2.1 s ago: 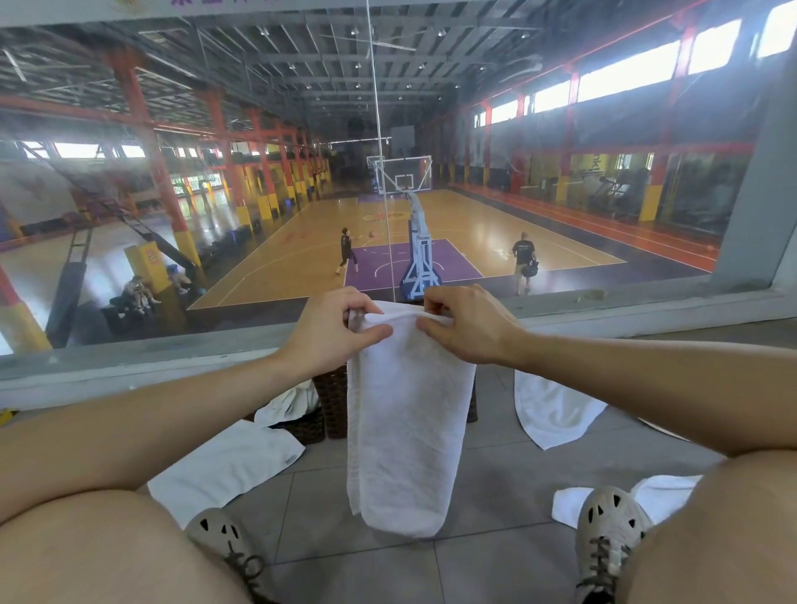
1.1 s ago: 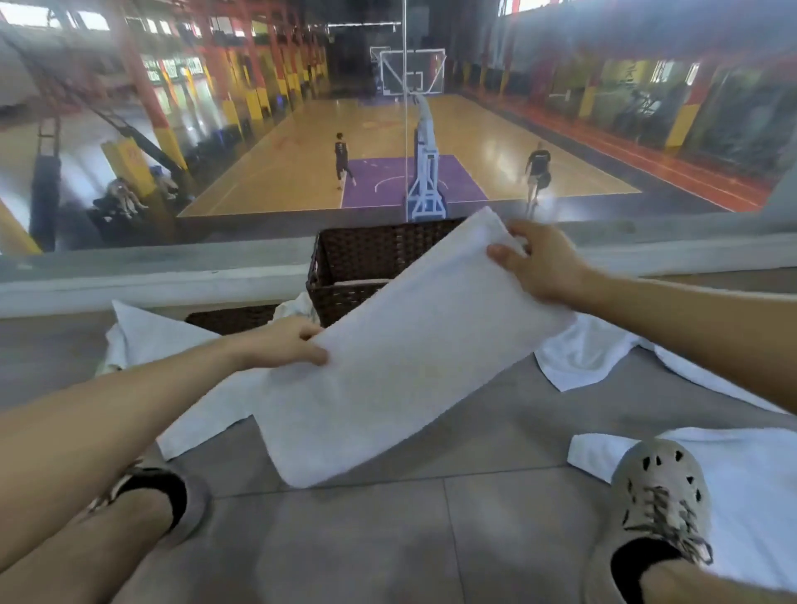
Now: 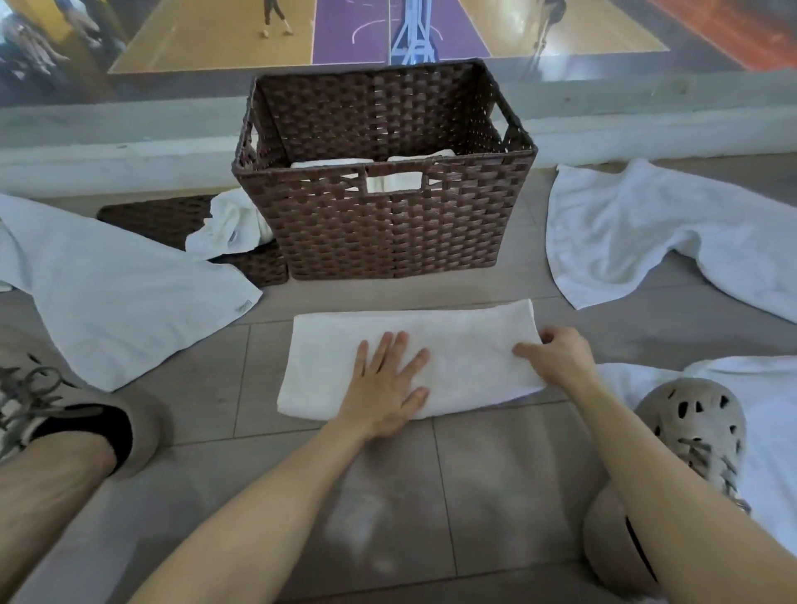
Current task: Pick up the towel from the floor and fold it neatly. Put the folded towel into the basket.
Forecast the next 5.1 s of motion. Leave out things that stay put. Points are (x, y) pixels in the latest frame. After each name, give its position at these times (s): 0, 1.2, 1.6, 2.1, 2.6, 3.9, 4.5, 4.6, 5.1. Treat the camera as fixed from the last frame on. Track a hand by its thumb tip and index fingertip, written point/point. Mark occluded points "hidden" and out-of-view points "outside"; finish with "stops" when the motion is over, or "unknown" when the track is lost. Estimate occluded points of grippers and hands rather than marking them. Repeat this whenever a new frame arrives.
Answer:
white towel with gray label: (413, 361) (325, 362) (350, 323) (374, 304) (434, 233) (346, 179) (338, 194) (337, 190) (340, 157)
left hand: (422, 383)/(423, 349) (274, 403)/(286, 379) (312, 334)/(312, 304) (382, 337)/(390, 353) (370, 244)/(264, 142) (309, 202)/(314, 161) (304, 217)/(315, 164) (300, 208)/(314, 165) (110, 275)/(97, 235)
right hand: (518, 351)/(529, 356) (345, 380)/(370, 363) (380, 337)/(393, 302) (432, 259)/(434, 256) (445, 151)/(453, 75) (388, 168)/(383, 172) (363, 218)/(347, 169) (358, 207)/(351, 168) (184, 124)/(190, 124)

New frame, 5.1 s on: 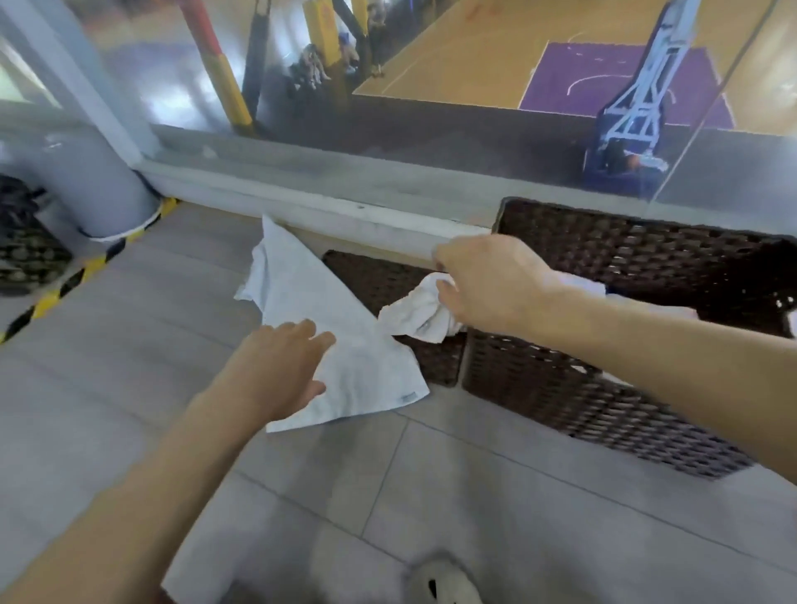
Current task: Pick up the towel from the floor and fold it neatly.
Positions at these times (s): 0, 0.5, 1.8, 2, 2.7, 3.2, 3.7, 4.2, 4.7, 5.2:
white towel with green lettering: (330, 330) (325, 331) (606, 484) (610, 470) (555, 480) (600, 474) (609, 387) (650, 453) (595, 437) (653, 406)
left hand: (334, 379)/(335, 333) (273, 451)/(283, 398) (616, 480)/(611, 477) (638, 435)/(622, 449) (574, 456)/(576, 465) (774, 499)/(726, 463) outside/(738, 395) (778, 578)/(698, 519) (702, 523)/(689, 499) (771, 551)/(675, 430)
right hand: (445, 275)/(448, 269) (365, 407)/(366, 395) outside outside outside outside outside outside outside unknown

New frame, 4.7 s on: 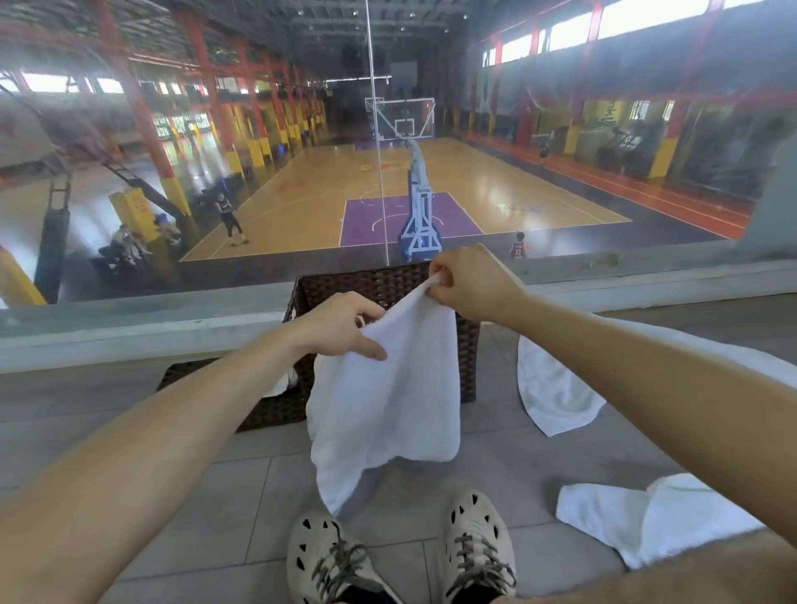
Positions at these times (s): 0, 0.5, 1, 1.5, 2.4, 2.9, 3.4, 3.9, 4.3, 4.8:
white towel with green lettering: (386, 386) (391, 340) (359, 395) (358, 444) (399, 425) (400, 404) (396, 440) (389, 437) (400, 414) (404, 416)
left hand: (386, 355)/(376, 346) (360, 318)/(334, 302) (326, 409)/(291, 384) (304, 391)/(294, 377) (341, 447)/(315, 438) (323, 483)/(296, 479) (393, 386)/(381, 365) (375, 380)/(358, 359) (406, 388)/(394, 368) (366, 398)/(341, 402)
right hand: (434, 284)/(437, 287) (453, 213)/(460, 206) (431, 335)/(436, 336) (445, 361)/(434, 364) (447, 316)/(434, 319) (431, 312)/(415, 315) (409, 341)/(402, 339) (414, 334)/(404, 335) (411, 320)/(412, 318) (451, 316)/(451, 313)

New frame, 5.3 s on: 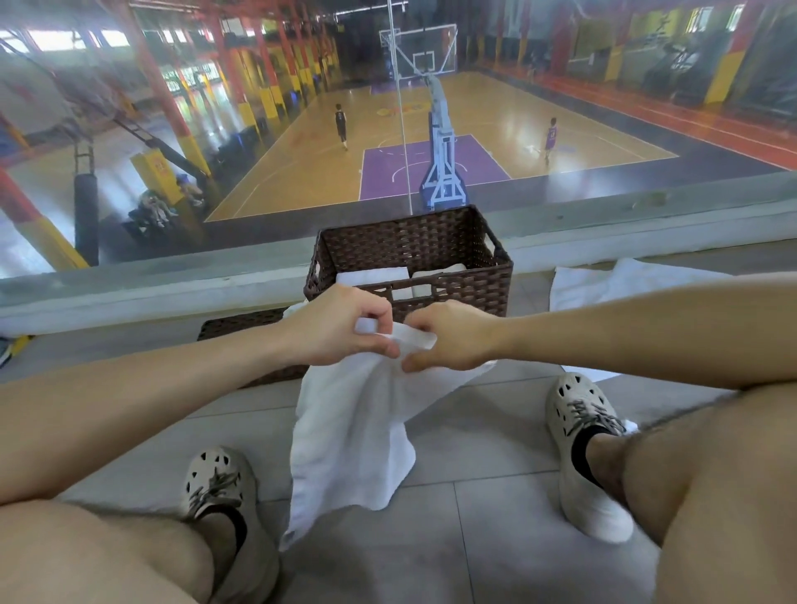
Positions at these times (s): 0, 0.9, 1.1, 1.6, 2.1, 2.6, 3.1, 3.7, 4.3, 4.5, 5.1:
white towel with green lettering: (359, 417) (450, 373) (455, 380) (426, 380) (445, 353) (449, 374) (450, 351) (446, 367) (414, 370) stops
left hand: (400, 349)/(381, 342) (413, 397)/(426, 353) (410, 401)/(410, 378) (369, 379)/(374, 357) (387, 367)/(417, 338) (420, 408)/(447, 341) (420, 381)/(433, 346) (439, 367)/(425, 357) (372, 292)/(350, 294) (375, 316)/(350, 304) (372, 290)/(357, 285)
right hand: (402, 368)/(416, 347) (414, 285)/(417, 293) (414, 290)/(421, 299) (440, 293)/(448, 303) (434, 276)/(435, 285) (419, 278)/(416, 284) (424, 271)/(423, 280) (429, 263)/(433, 275) (458, 284)/(471, 297) (464, 287)/(470, 301) (475, 296)/(453, 280)

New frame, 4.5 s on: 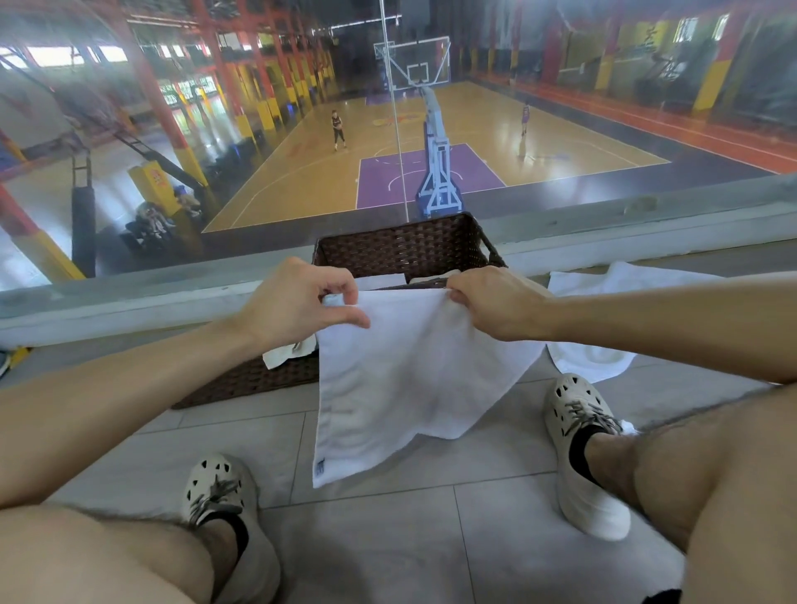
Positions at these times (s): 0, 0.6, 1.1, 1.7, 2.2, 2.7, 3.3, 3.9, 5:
white towel with green lettering: (408, 374) (407, 373) (386, 372) (412, 366) (423, 369) (413, 367) (407, 395) (396, 391) (412, 447)
left hand: (374, 320)/(349, 308) (370, 294)/(355, 290) (368, 297)/(366, 279) (350, 299)/(358, 295) (418, 353)/(404, 319) (371, 323)/(385, 325) (378, 336)/(372, 318) (395, 369)/(388, 345) (350, 519)/(382, 476)
right hand: (460, 291)/(466, 305) (470, 300)/(449, 284) (436, 316)/(458, 330) (461, 307)/(459, 323) (455, 298)/(432, 307) (435, 297)/(433, 316) (412, 324)/(422, 315) (386, 323)/(404, 318) (531, 468)/(494, 446)

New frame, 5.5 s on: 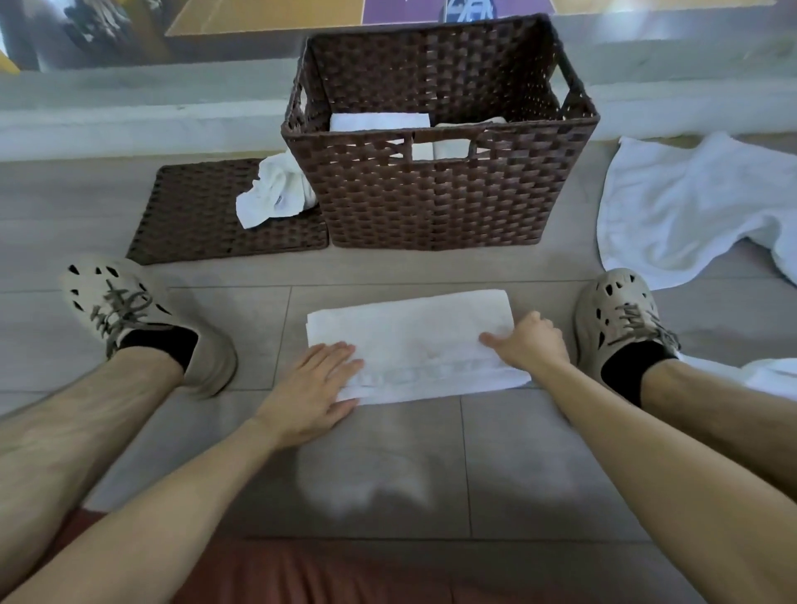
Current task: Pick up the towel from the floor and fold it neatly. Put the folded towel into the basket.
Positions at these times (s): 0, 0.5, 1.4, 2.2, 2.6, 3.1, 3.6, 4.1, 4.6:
white towel with green lettering: (417, 347) (416, 348) (396, 361) (393, 349) (375, 361) (382, 362) (385, 307) (395, 289) (437, 174)
left hand: (353, 396)/(358, 363) (356, 397)/(359, 365) (407, 386)/(399, 366) (367, 373)/(378, 365) (326, 328)/(325, 358) (340, 333)/(340, 344) (376, 307)/(366, 286) (398, 365)/(397, 329) (380, 165)/(384, 147)
right hand: (482, 334)/(531, 329) (483, 353)/(514, 360) (478, 339)/(494, 368) (413, 316)/(422, 299) (411, 341)/(433, 340) (388, 351)/(397, 346) (462, 311)/(452, 299) (408, 256)/(419, 248) (494, 95)/(487, 61)

